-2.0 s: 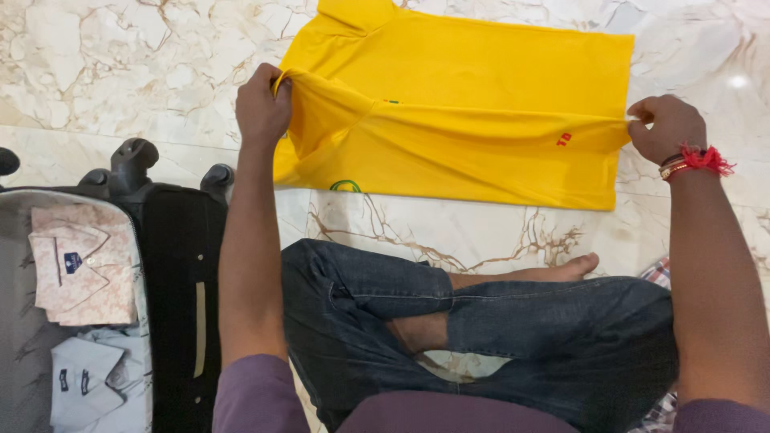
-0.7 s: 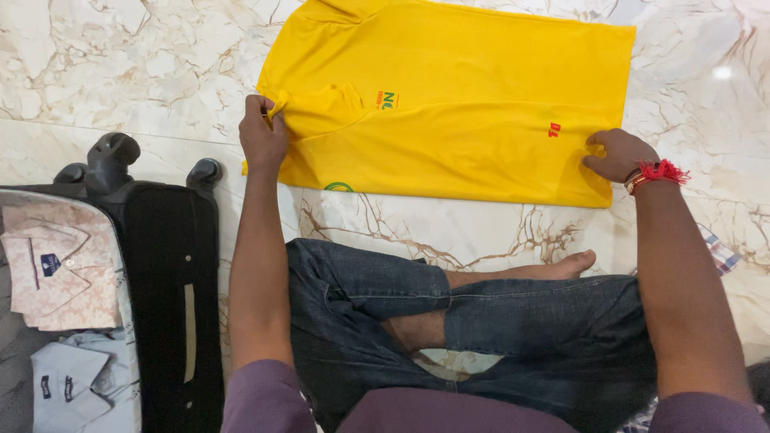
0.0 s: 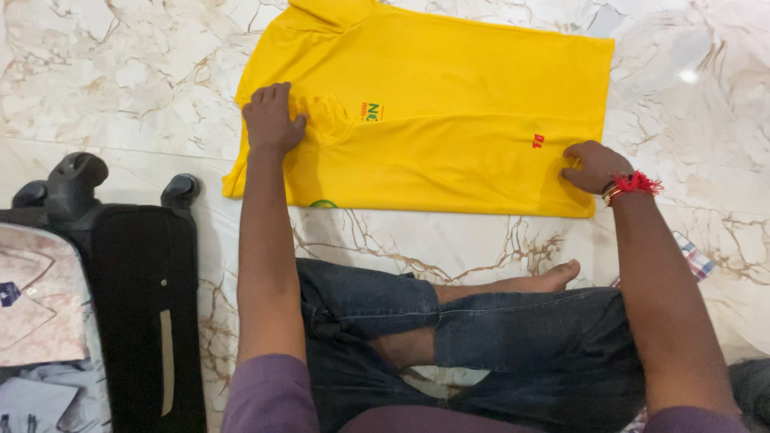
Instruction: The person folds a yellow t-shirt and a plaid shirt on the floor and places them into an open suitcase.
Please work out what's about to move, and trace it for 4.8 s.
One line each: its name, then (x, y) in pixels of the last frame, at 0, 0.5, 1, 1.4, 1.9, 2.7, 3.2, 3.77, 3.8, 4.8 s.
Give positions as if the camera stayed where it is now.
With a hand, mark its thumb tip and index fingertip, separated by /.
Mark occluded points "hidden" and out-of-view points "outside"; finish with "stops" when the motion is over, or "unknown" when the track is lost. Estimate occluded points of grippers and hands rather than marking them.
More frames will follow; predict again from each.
left hand: (303, 118)/(286, 85) (317, 90)/(315, 80) (326, 111)/(327, 106) (340, 187)/(329, 158) (338, 179)/(322, 157) (329, 199)/(324, 192) (342, 206)/(329, 192) (360, 184)/(352, 184) (361, 185)/(353, 184) (370, 200)/(372, 188)
right hand: (563, 174)/(570, 155) (559, 179)/(565, 160) (559, 177)/(564, 157) (556, 176)/(562, 155) (477, 160)/(478, 148) (355, 100)/(360, 101) (373, 128)/(379, 104) (384, 115)/(383, 93) (385, 117)/(384, 94) (379, 133)/(381, 111)

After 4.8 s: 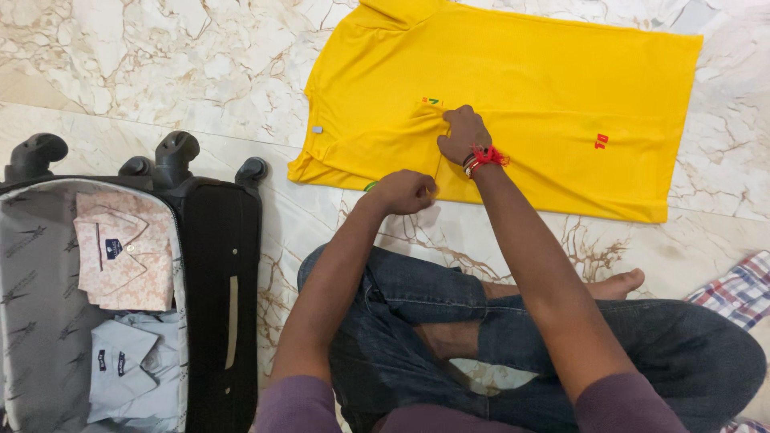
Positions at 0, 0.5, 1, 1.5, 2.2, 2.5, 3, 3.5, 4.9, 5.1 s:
yellow t-shirt: (493, 108) (495, 117) (484, 115) (488, 119) (504, 121) (509, 118) (504, 118) (507, 115) (518, 112) (517, 118)
left hand: (429, 205)/(431, 193) (344, 163)/(339, 150) (320, 171)/(316, 163) (317, 172)/(311, 171) (378, 159)/(369, 151) (375, 155)/(367, 148) (376, 152)/(366, 146) (373, 153)/(365, 148) (457, 178)/(442, 136) (457, 182)/(441, 139)
right hand: (442, 139)/(446, 118) (421, 141)/(423, 114) (410, 156)/(416, 118) (412, 196)/(418, 160) (591, 133)/(596, 118) (610, 118)/(614, 122) (653, 148)/(681, 139) (663, 152)/(681, 138) (622, 160)/(664, 140) (622, 162)/(664, 142)

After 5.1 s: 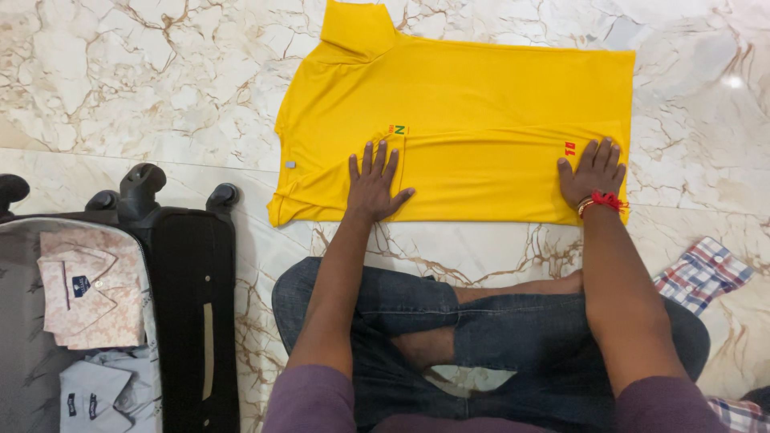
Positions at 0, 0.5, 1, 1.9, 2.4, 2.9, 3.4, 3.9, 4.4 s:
yellow t-shirt: (452, 129) (454, 154) (454, 154) (433, 143) (440, 145) (459, 205) (465, 253) (464, 258) (463, 270)
left hand: (412, 191)/(394, 150) (410, 184)/(393, 159) (362, 117)/(336, 95) (339, 86)/(310, 70) (321, 64)/(316, 69) (313, 114)/(308, 114) (303, 165)/(294, 167) (309, 213)/(300, 212) (298, 208)/(294, 205)
right hand: (562, 161)/(597, 141) (556, 175)/(592, 152) (575, 141)/(587, 123) (576, 130)/(585, 107) (595, 123)/(602, 119) (624, 139)/(629, 135) (629, 174)/(633, 163) (620, 212)/(625, 196) (614, 218)/(620, 208)

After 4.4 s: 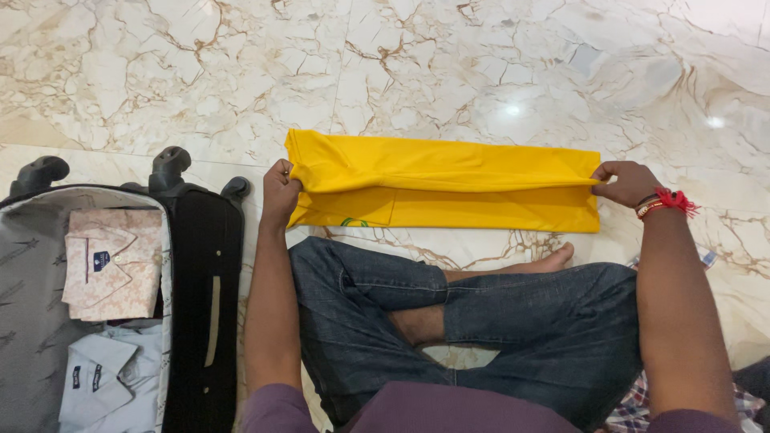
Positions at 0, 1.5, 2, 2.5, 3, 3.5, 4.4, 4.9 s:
yellow t-shirt: (445, 183) (441, 188) (442, 187) (439, 185) (438, 182) (435, 184) (430, 180) (441, 179)
left hand: (301, 181)/(298, 176) (323, 212)/(331, 213) (326, 214)/(335, 214) (325, 208)/(335, 209) (324, 202)/(333, 205) (339, 177)/(346, 181) (354, 163)/(360, 160) (366, 155)/(370, 152)
right hand: (592, 191)/(597, 183) (592, 210)/(589, 198) (553, 207)/(551, 197) (495, 208)/(499, 207) (497, 223)/(498, 223) (405, 191)/(403, 164) (387, 188)/(393, 181) (390, 202)/(395, 185)

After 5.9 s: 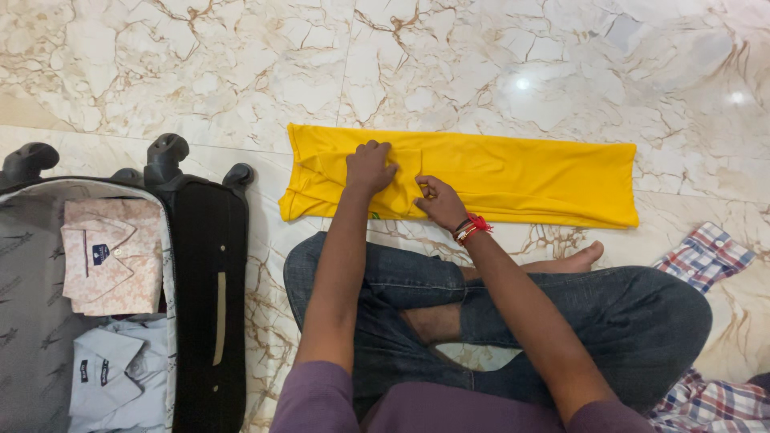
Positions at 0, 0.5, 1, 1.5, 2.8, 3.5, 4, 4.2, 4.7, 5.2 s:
yellow t-shirt: (460, 177) (458, 176) (461, 178) (449, 172) (449, 172) (449, 172) (445, 188) (438, 197) (425, 204) (455, 208)
left hand: (395, 168)/(388, 149) (389, 145)/(385, 142) (413, 203)/(401, 148) (411, 215)/(400, 150) (382, 221)/(373, 155) (383, 221)/(375, 156) (378, 223)/(375, 158) (373, 219)/(371, 160) (378, 210)/(378, 165) (392, 205)/(378, 164)
right hand: (415, 202)/(416, 184) (421, 197)/(427, 178) (423, 197)/(425, 180) (438, 192)/(450, 167) (431, 180)/(447, 153) (553, 161)/(582, 144) (581, 177)/(616, 177) (572, 186)/(612, 187) (550, 183)/(578, 183) (612, 170)/(627, 163)

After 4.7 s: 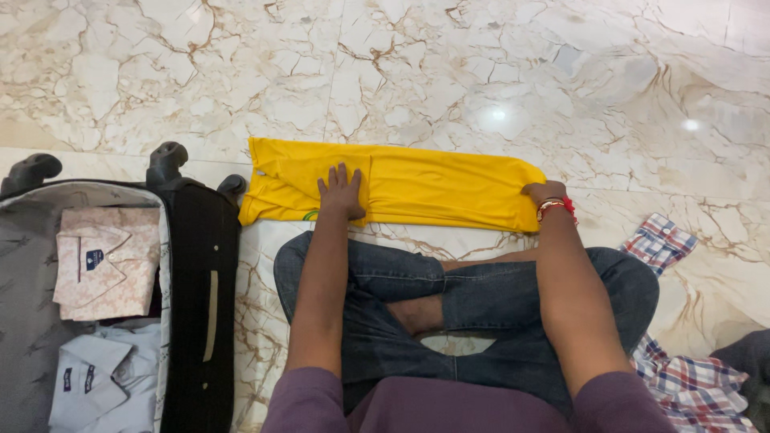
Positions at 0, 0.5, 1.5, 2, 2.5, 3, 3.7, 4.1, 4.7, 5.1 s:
yellow t-shirt: (397, 186) (422, 184) (382, 182) (388, 181) (452, 177) (420, 177) (428, 181) (440, 173) (425, 179) (427, 177)
left hand: (358, 213)/(357, 170) (371, 207)/(358, 169) (386, 203)/(379, 174) (408, 217)/(402, 186) (406, 202)/(395, 173) (402, 199)/(391, 171) (444, 219)/(447, 216) (450, 233)/(452, 203) (406, 171)/(390, 160) (413, 191)/(400, 187)
right hand: (516, 186)/(541, 185) (569, 171)/(582, 165) (484, 182)/(497, 172) (497, 185)/(504, 185) (563, 152)/(571, 150) (486, 156)/(492, 149) (495, 180)/(510, 174) (513, 153)/(517, 149) (458, 162)/(461, 153) (461, 188)/(475, 173)

